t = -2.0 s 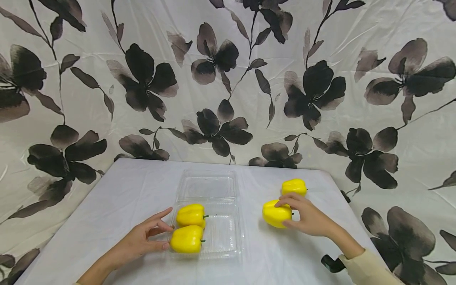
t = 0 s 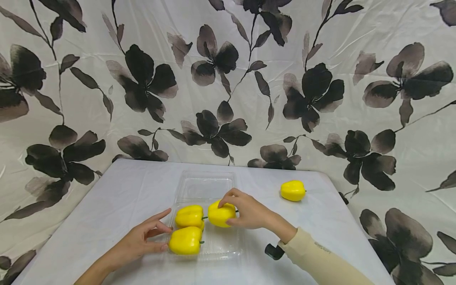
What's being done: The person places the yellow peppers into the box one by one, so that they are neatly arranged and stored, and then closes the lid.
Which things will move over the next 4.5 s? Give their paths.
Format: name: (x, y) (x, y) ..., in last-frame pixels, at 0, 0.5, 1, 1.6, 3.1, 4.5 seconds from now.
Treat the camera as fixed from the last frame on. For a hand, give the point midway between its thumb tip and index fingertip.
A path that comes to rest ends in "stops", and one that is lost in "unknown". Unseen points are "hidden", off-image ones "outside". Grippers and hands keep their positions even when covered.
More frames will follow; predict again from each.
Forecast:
right hand: (217, 214) (215, 216) (215, 217) (215, 218) (216, 220) (249, 197)

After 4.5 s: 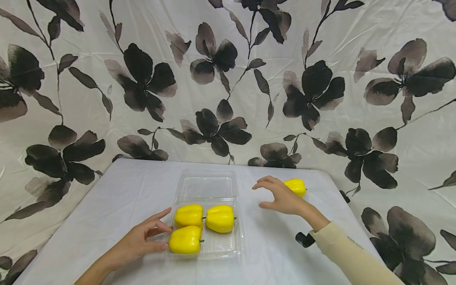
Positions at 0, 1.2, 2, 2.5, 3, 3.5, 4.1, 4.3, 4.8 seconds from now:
yellow bell pepper: (294, 188) (292, 190) (292, 190) (292, 191) (289, 193) (277, 195) (259, 202) (253, 206) (238, 217)
right hand: (249, 196) (280, 185) (284, 189) (283, 191) (279, 192) (269, 195) (252, 202) (246, 207) (231, 218)

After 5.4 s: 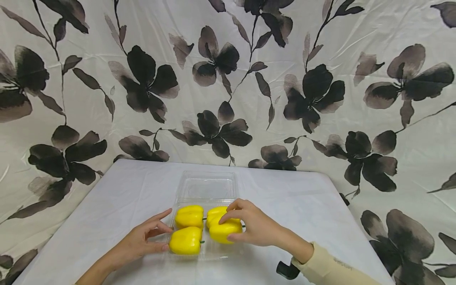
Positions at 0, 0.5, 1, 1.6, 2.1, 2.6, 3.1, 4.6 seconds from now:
yellow bell pepper: (225, 230) (221, 235) (219, 239) stops
right hand: (218, 230) (214, 235) (211, 239) (210, 241) (209, 243) (213, 244) stops

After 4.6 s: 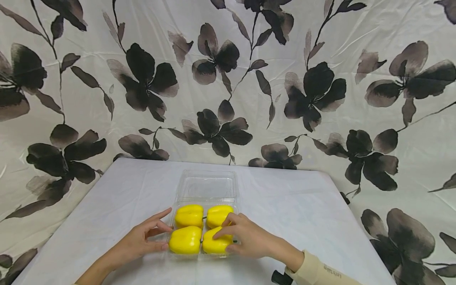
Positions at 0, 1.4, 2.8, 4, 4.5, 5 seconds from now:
right hand: (214, 242) (221, 206) (229, 184) (229, 180) (229, 177) (230, 174)

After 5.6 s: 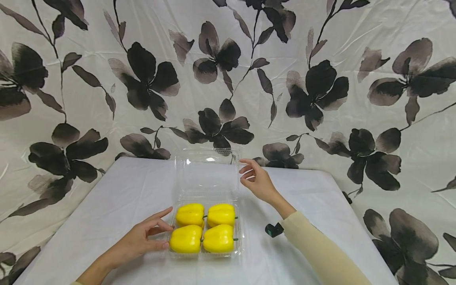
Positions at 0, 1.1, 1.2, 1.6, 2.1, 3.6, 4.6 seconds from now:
clear plastic clamshell box: (207, 212) (209, 214) (209, 214) (208, 216) (209, 217) (207, 226) (207, 227)
right hand: (234, 170) (239, 172) (239, 174) (238, 180) (239, 191) (241, 217) (242, 234)

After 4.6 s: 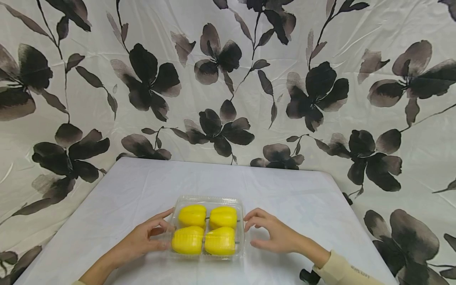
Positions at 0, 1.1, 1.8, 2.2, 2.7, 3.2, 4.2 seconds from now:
left hand: (167, 236) (165, 227) (166, 227) (167, 227) (165, 230) stops

